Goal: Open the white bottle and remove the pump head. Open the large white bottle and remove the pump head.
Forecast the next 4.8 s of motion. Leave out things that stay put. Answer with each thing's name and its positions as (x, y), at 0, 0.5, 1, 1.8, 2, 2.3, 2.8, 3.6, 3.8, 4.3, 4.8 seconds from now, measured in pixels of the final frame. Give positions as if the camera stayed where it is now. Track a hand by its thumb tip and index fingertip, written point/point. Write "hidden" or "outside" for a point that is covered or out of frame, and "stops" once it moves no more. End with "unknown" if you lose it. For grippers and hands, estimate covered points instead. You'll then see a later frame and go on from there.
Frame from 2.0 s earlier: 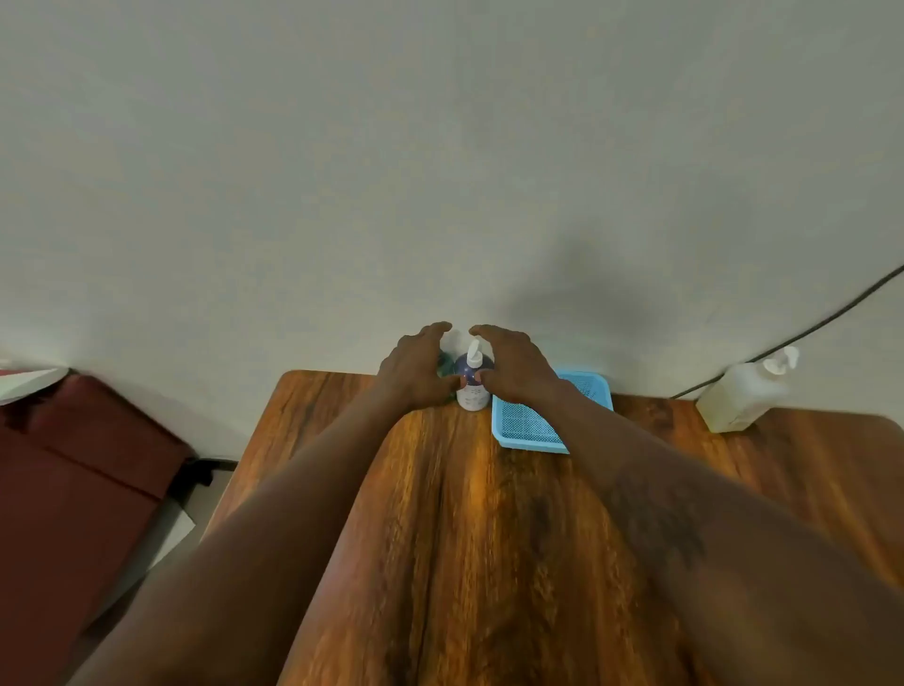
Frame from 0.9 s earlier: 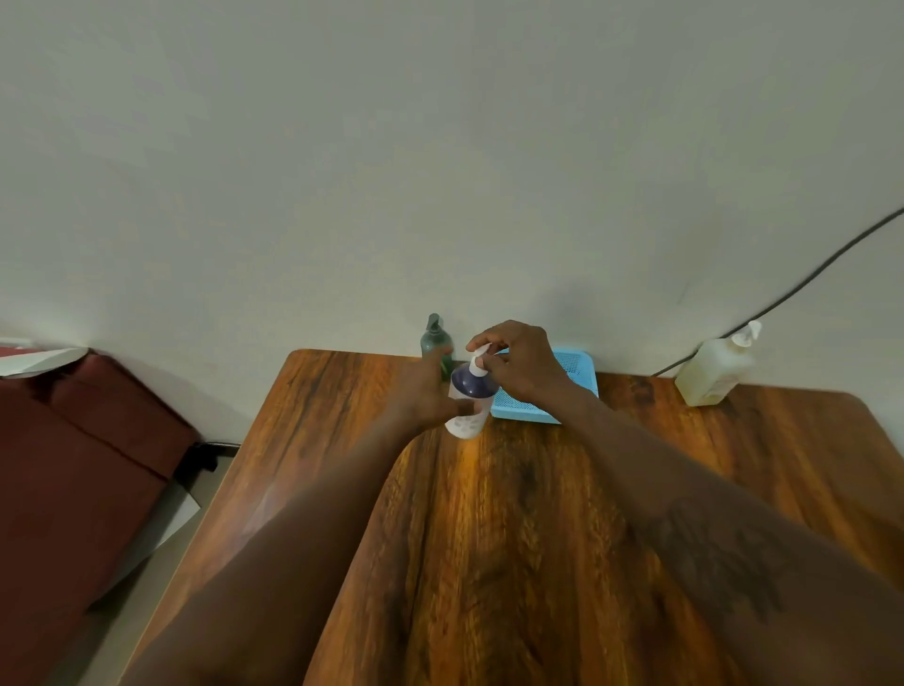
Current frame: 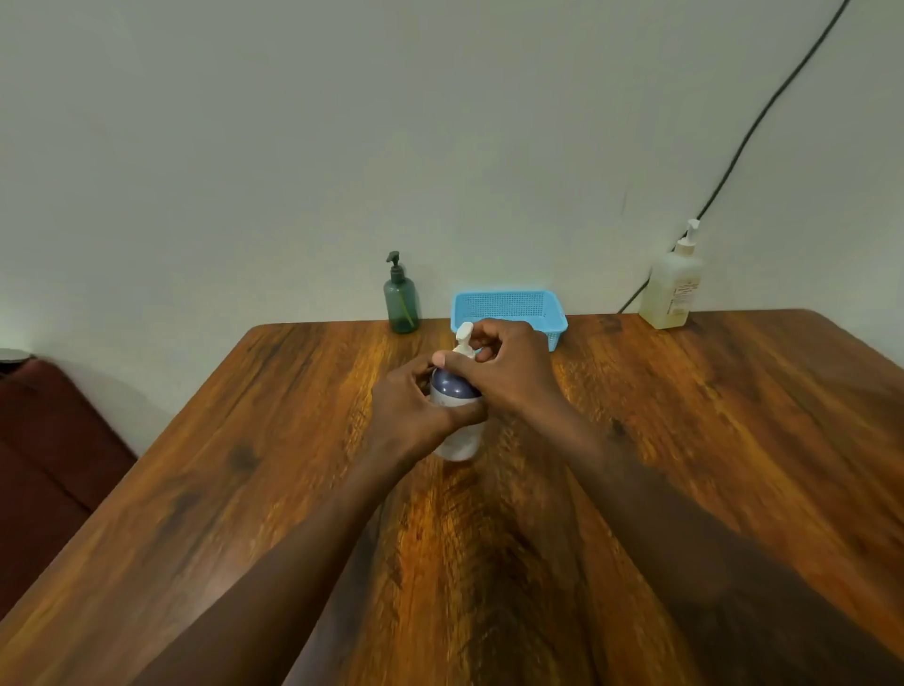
purple bottle with white label: (456, 416) (486, 460) (467, 493) (474, 498) (467, 498) (432, 491) (409, 489) (409, 491) (397, 465) stops
small white pump head with thin tube: (463, 344) (490, 367) (479, 398) (490, 412) (487, 400) (524, 352) (502, 444) (479, 505) (487, 508) stops
left hand: (485, 405)/(459, 360) (512, 455)/(490, 399) (503, 488)/(479, 417) (510, 494)/(485, 430) (503, 504)/(475, 427) (460, 501)/(423, 427) (438, 509)/(395, 430) (438, 512)/(378, 418) (453, 480)/(391, 386) (583, 369)/(532, 301) (665, 306)/(641, 254)
right hand: (437, 355)/(459, 341) (467, 394)/(474, 385) (457, 429)/(471, 415) (449, 443)/(487, 385) (462, 432)/(483, 367) (507, 367)/(537, 322) (488, 465)/(494, 436) (456, 509)/(486, 484) (462, 464)/(493, 429) (569, 354)/(606, 322) (658, 283)/(687, 275)

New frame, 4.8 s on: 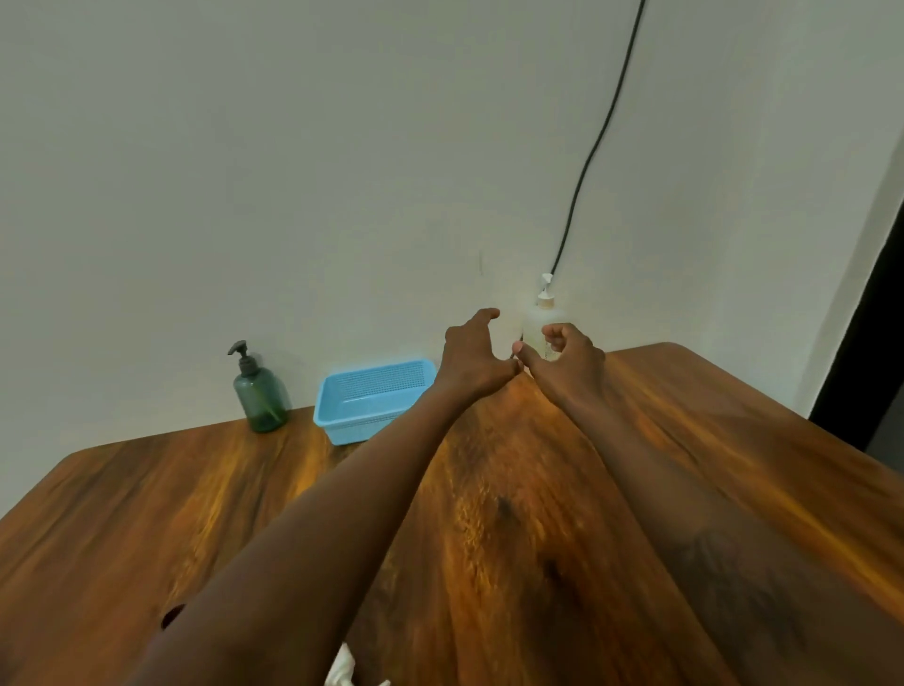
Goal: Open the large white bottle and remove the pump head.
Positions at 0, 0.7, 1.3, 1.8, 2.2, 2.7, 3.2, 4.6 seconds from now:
large white rectangular bottle: (544, 332) (548, 343) (522, 414) (456, 503) (434, 555) (432, 572) (451, 568) (448, 557)
large white pump head with long spout: (545, 293) (547, 295) (517, 339) (433, 415) (401, 478) (381, 527) (419, 533) (403, 573)
left hand: (526, 365)/(496, 314) (553, 362)/(524, 317) (534, 431)/(494, 360) (469, 510)/(433, 422) (450, 569)/(415, 467) (442, 599)/(409, 488) (461, 580)/(424, 487) (459, 587)/(430, 501)
right hand: (514, 342)/(543, 330) (530, 337)/(560, 319) (498, 399)/(542, 360) (432, 467)/(477, 416) (390, 465)/(426, 437) (387, 491)/(401, 458) (419, 498)/(432, 434) (419, 496)/(437, 423)

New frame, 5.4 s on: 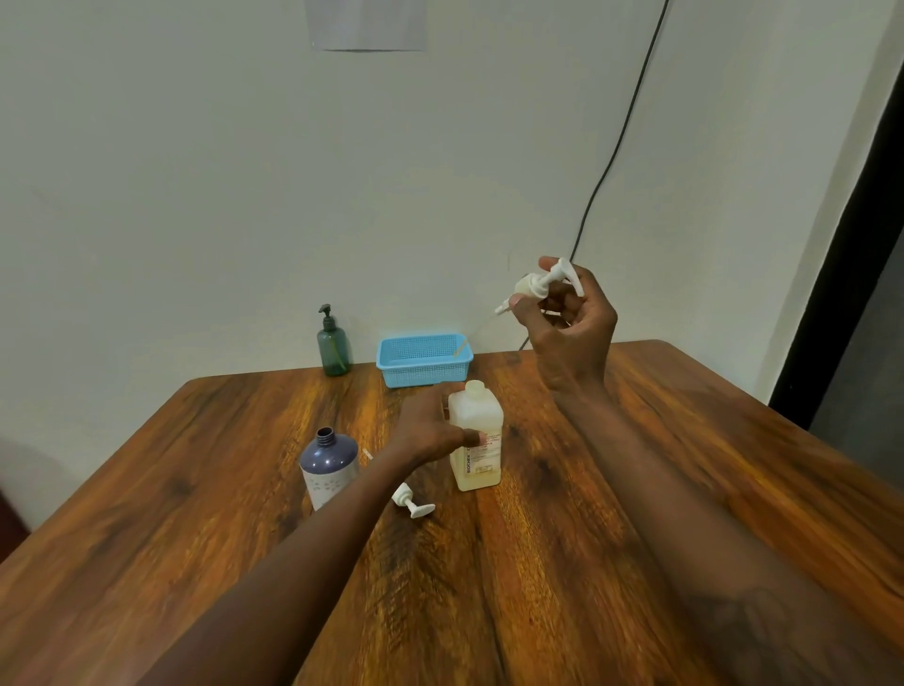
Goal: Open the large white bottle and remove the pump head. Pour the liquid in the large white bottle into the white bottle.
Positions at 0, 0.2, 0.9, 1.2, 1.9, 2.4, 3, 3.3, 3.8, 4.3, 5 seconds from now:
purple bottle with white label: (331, 472) (331, 472) (331, 472) (331, 472) (335, 477) (362, 451) (380, 437) (383, 438) stops
large white rectangular bottle: (476, 437) (476, 437) (476, 437) (476, 437) (474, 438) (453, 422) (441, 390) (444, 389) stops
large white pump head with long spout: (537, 286) (544, 325) (522, 465) (491, 485) stops
left hand: (480, 436)/(459, 391) (479, 431)/(456, 386) (459, 450)/(435, 399) (446, 446)/(422, 393) (358, 483)/(326, 428) (389, 454)/(359, 403) (406, 436)/(383, 386) (408, 439)/(385, 387) (408, 440)/(386, 389) (409, 444)/(386, 392) (410, 450)/(388, 395)
right hand: (521, 299)/(543, 271) (525, 329)/(541, 301) (509, 454)/(524, 458) (498, 464)/(518, 421) (461, 449)/(482, 399) (428, 430)/(458, 378) (429, 411)/(438, 357) (437, 409)/(438, 356) (443, 406)/(437, 355) (448, 409)/(436, 356) (451, 410)/(436, 356)

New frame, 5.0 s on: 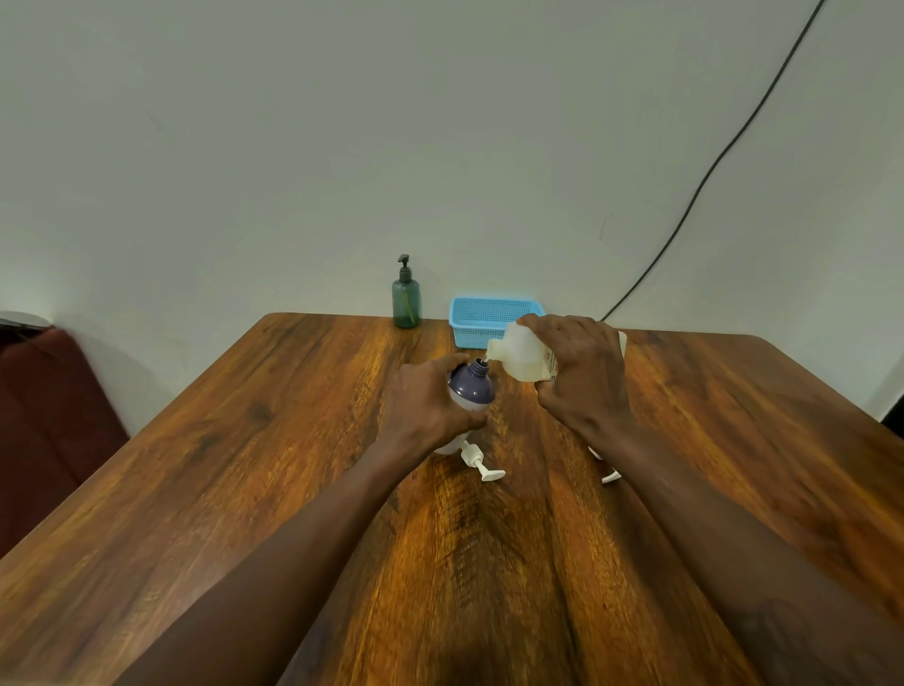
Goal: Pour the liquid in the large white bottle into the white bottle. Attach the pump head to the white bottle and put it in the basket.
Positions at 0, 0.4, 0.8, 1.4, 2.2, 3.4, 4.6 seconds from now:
purple bottle with white label: (465, 405) (465, 404) (465, 404) (464, 408) (468, 409) (467, 409) (412, 423)
large white rectangular bottle: (542, 354) (543, 353) (543, 351) (544, 350) (546, 350) (541, 401) (544, 410)
left hand: (495, 415)/(476, 355) (493, 414)/(474, 354) (491, 415)/(475, 356) (492, 417)/(475, 361) (492, 420)/(474, 360) (497, 417)/(474, 364) (443, 427)/(413, 374)
right hand: (538, 380)/(532, 321) (537, 380)/(533, 319) (540, 378)/(534, 318) (539, 380)/(531, 319) (540, 381)/(533, 320) (519, 407)/(556, 351) (490, 471)/(461, 469)

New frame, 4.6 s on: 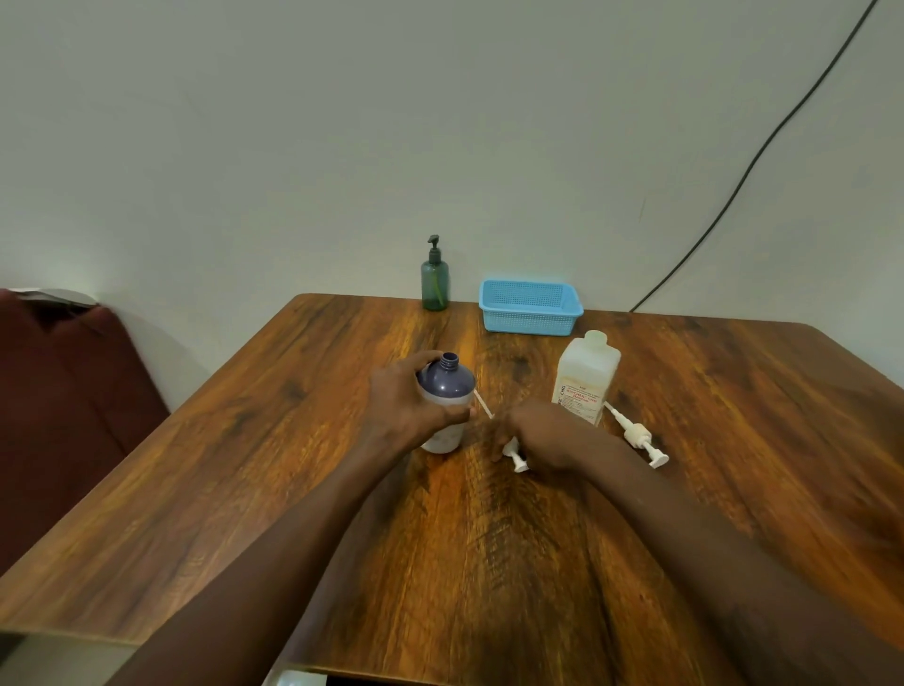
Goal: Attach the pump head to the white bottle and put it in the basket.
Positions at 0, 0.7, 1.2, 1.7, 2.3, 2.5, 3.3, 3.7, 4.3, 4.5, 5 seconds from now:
purple bottle with white label: (445, 405) (451, 411) (467, 404) (482, 387) (492, 387) (493, 377) (508, 327) (527, 258) (512, 272) (508, 280) (503, 284)
small white pump head with thin tube: (510, 447) (515, 300) (513, 285) (492, 322) (508, 319) (508, 307) (519, 266) (530, 214) (517, 241) (514, 250) (506, 255)
left hand: (477, 410)/(446, 355) (481, 416)/(452, 361) (500, 411)/(473, 353) (517, 378)/(465, 319) (526, 381)/(495, 331) (525, 372)/(496, 320) (539, 323)/(516, 293) (555, 257)/(528, 242) (531, 276)/(513, 264) (527, 283)/(506, 271) (450, 262)/(417, 254)
right hand: (522, 455)/(492, 453) (511, 301)/(516, 287) (510, 288)/(511, 271) (478, 338)/(492, 313) (478, 324)/(516, 286) (484, 323)/(498, 284) (498, 283)/(514, 249) (521, 234)/(525, 214) (513, 262)/(515, 245) (509, 269)/(512, 254) (504, 276)/(513, 262)

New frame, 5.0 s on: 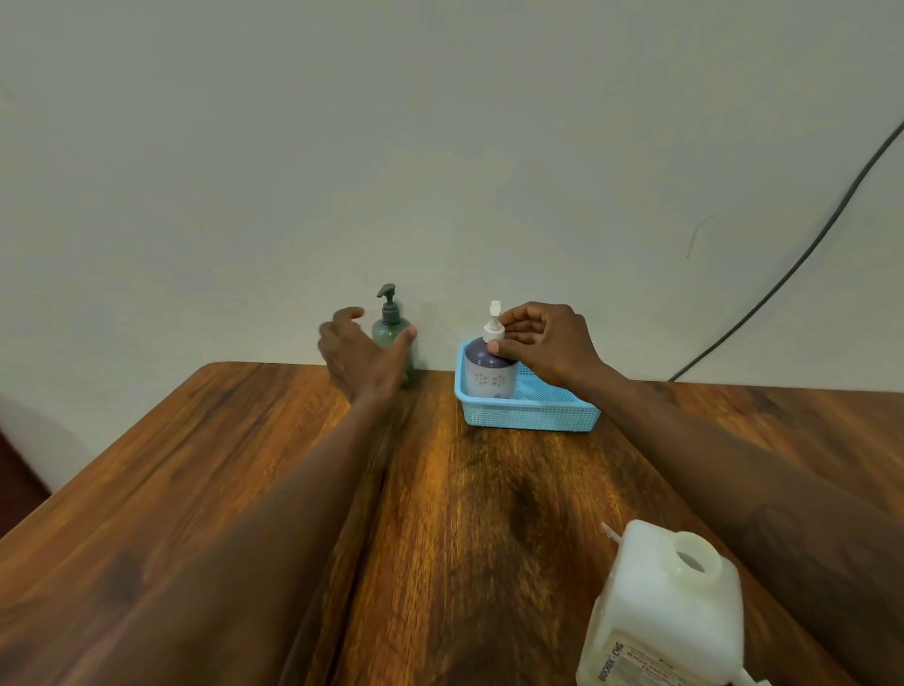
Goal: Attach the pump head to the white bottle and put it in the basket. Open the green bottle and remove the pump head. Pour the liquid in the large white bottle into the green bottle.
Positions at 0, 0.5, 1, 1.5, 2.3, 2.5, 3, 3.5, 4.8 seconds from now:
green translucent bottle: (393, 347) (400, 349) (454, 355) (536, 634) outside outside outside outside outside
dark green pump head with yellow tube: (390, 306) (395, 306) (464, 280) (627, 446) outside outside outside outside outside
left hand: (412, 326)/(361, 315) (429, 340)/(385, 320) (516, 344)/(443, 298) (660, 668)/(563, 506) outside/(493, 641) outside/(488, 651) outside/(373, 632) outside/(356, 604) outside/(535, 595)
right hand: (492, 351)/(505, 326) (492, 355)/(508, 323) (495, 317)/(521, 280) (532, 521)/(614, 533) outside/(486, 590) outside/(528, 648) outside outside (635, 668)/(691, 537)

